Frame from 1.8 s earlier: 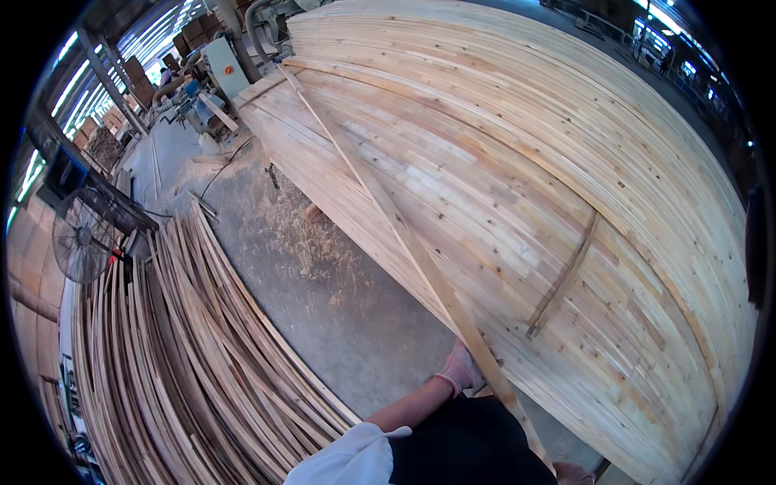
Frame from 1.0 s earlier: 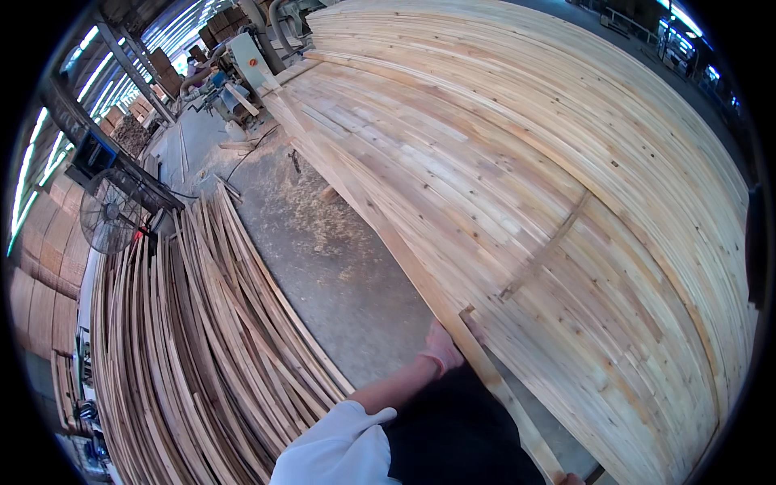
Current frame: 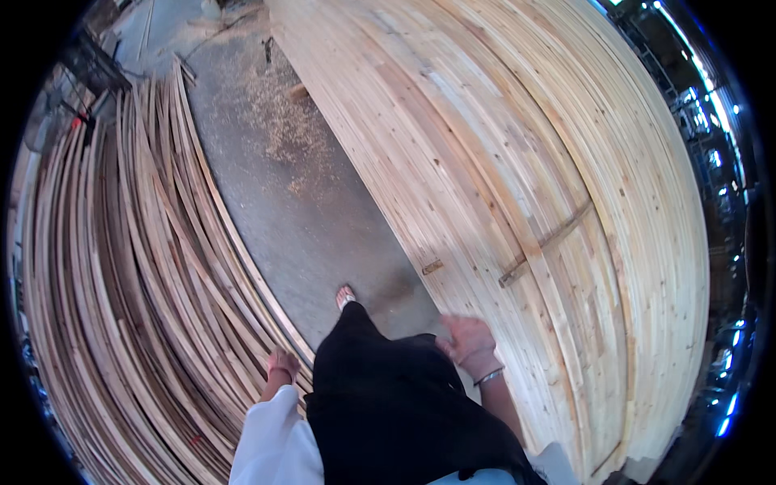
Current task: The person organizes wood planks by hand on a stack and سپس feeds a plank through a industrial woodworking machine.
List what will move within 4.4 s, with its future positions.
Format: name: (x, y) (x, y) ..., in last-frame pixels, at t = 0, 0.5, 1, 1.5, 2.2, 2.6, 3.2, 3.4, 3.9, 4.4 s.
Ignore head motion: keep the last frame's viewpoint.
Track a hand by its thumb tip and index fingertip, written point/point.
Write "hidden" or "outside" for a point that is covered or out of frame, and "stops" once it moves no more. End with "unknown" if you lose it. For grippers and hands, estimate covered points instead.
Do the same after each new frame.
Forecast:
long pale wooden plank: (515, 224) (459, 134) (446, 125) outside stops
left hand: (289, 360)/(289, 359) (281, 286)/(285, 290) (287, 285)/(288, 292) (216, 154)/(221, 154) (224, 12)/(238, 13) outside outside outside outside outside
right hand: (439, 341)/(443, 323) (444, 166)/(437, 144) (435, 162)/(425, 144) (220, 60)/(213, 58) (222, 13)/(222, 6) outside outside outside outside outside

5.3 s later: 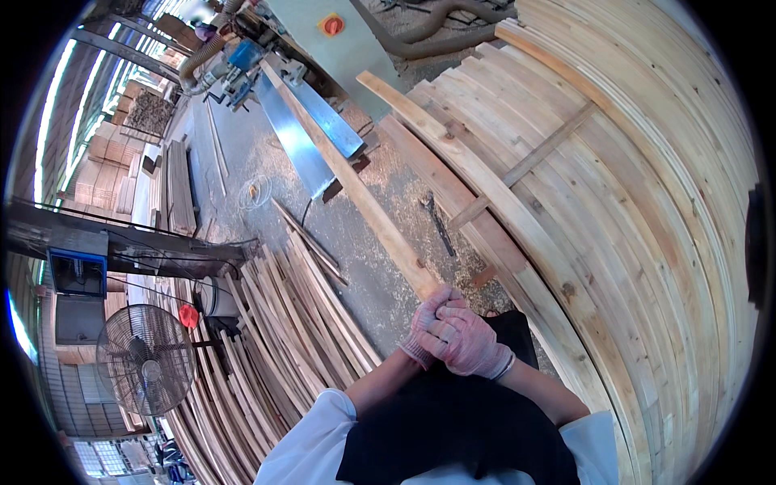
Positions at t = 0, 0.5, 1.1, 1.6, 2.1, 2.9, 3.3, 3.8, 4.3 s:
long pale wooden plank: (346, 177) (340, 174) (344, 167) (322, 138) (317, 136) (308, 136) (295, 107) (292, 110) (290, 114)
left hand: (447, 289)/(444, 301) (467, 309)/(468, 315) (448, 296)/(448, 309) (404, 230)/(400, 238) (416, 239)/(413, 247) (410, 236)/(424, 236) (373, 178)/(358, 172) (349, 323)/(350, 332) (326, 235)/(331, 232)
right hand: (439, 354)/(421, 340) (450, 353)/(440, 346) (438, 339)/(432, 330) (392, 281)/(384, 265) (400, 279)/(392, 269) (384, 264)/(374, 253) (351, 201)/(343, 192) (339, 181)/(330, 171) (381, 180)/(386, 173)

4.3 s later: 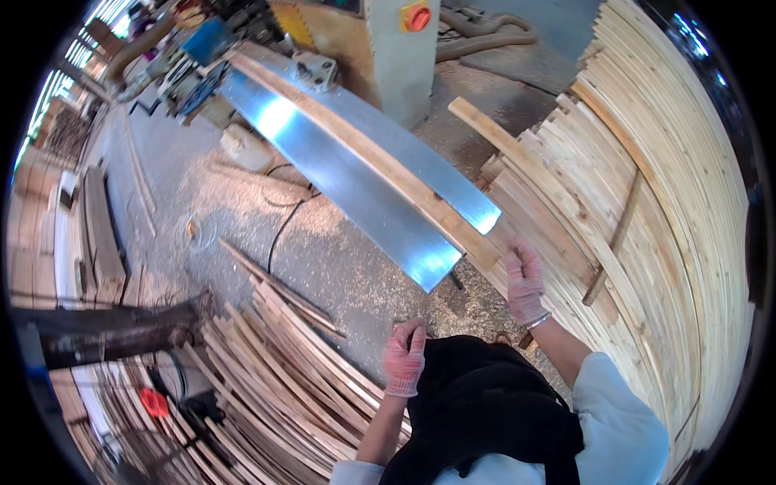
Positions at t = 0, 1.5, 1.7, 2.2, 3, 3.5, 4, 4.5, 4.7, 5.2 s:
long pale wooden plank: (358, 145) (297, 95) (277, 73) (244, 65) (244, 71) (240, 70) (246, 76) (244, 73) (239, 70) (213, 52)
left hand: (426, 328)/(425, 320) (430, 187)/(432, 201) (336, 168)/(353, 169) (278, 108)/(284, 105) (280, 110)/(288, 108) (284, 109)/(287, 109) (285, 106)/(290, 109) (280, 104)/(288, 106) (270, 96)/(272, 100) (199, 83)/(201, 84)
right hand: (508, 255)/(510, 246) (396, 168)/(419, 163) (349, 140)/(369, 130) (283, 146)/(288, 137) (260, 122)/(266, 116) (280, 117)/(289, 120) (279, 121)/(297, 119) (271, 111)/(289, 116) (255, 96)/(271, 95) (216, 71)/(222, 71)

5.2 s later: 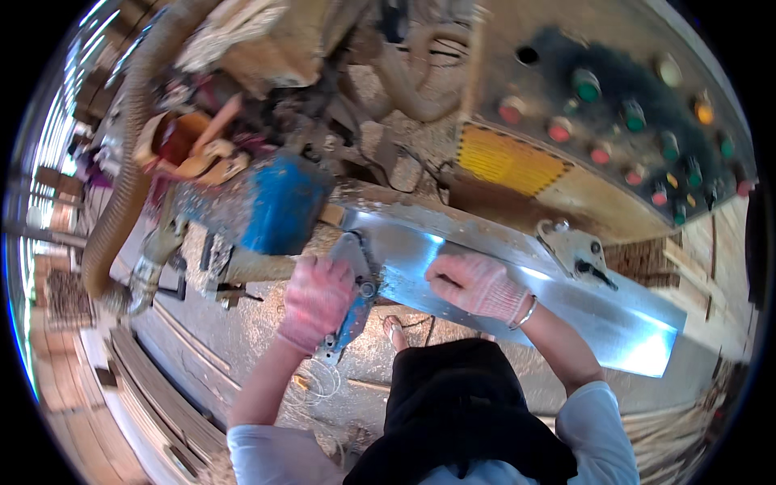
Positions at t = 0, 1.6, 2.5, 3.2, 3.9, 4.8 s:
brush with long wooden handle: (215, 127) (604, 318) (295, 162) (223, 124) (221, 116) (210, 121)
left hand: (356, 290)/(355, 286) (370, 394)/(372, 393) (342, 394)/(341, 392) (195, 247)/(181, 226) (186, 148)/(149, 146) (356, 425)/(357, 428)
right hand: (434, 286)/(435, 277) (639, 323)/(632, 316) (447, 162)/(403, 130) (225, 100)/(229, 108) (212, 103)/(223, 105) (438, 392)/(445, 379)

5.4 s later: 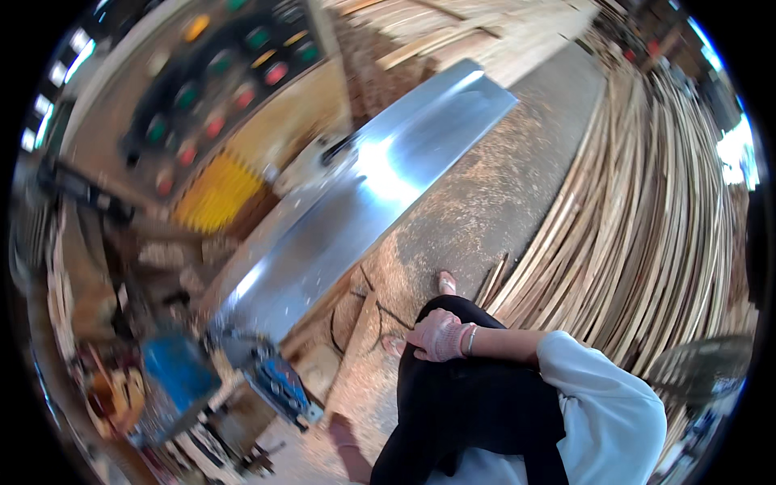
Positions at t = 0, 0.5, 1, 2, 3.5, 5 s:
long pale wooden plank: (467, 29) (467, 29) (467, 29) (467, 29) (467, 29) (572, 4)
left hand: (333, 419)/(334, 411) (419, 282)/(414, 285) (471, 186)/(469, 186) (549, 87)/(551, 87) (559, 16)/(554, 10) (569, 2)/(574, 6)
right hand: (417, 355)/(421, 343) (551, 246)/(554, 247) (578, 172)/(571, 175) (614, 111)/(612, 116) (599, 92)/(597, 96) (592, 53)/(592, 56)

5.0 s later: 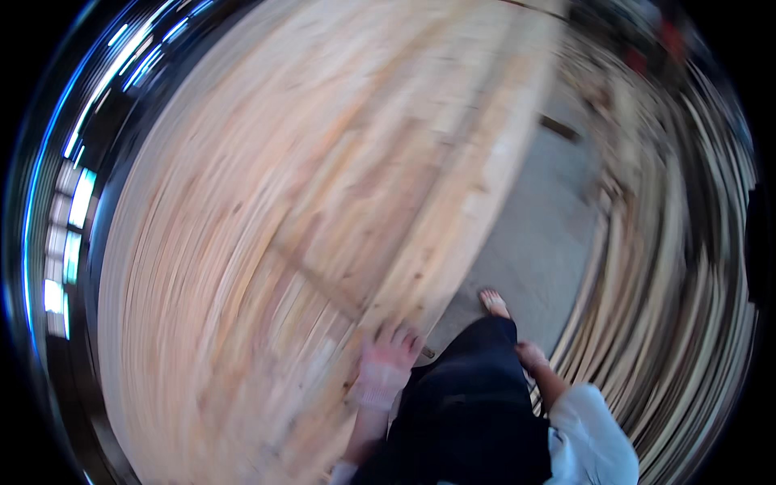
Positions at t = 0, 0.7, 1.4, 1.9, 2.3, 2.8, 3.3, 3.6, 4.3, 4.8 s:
long pale wooden plank: (382, 321) (388, 317) (386, 384) (398, 429) (401, 427) (411, 426) (419, 431) (436, 409) (425, 412) hidden
left hand: (364, 330)/(397, 319) (391, 301)/(394, 282) (375, 399)/(384, 383) (403, 413)/(407, 401) (404, 438)/(404, 418) (391, 446)/(395, 433) outside/(340, 484) (410, 428)/(423, 408) (368, 447)/(382, 437) (340, 411)/(348, 410)
right hand: (514, 352)/(515, 351) (510, 136)/(494, 111) (542, 148)/(525, 133) (551, 194)/(538, 182) (503, 260)/(513, 254) (572, 189)/(548, 175) (502, 335)/(504, 316) (451, 411)/(436, 399) (481, 354)/(478, 341) (598, 335)/(601, 336)

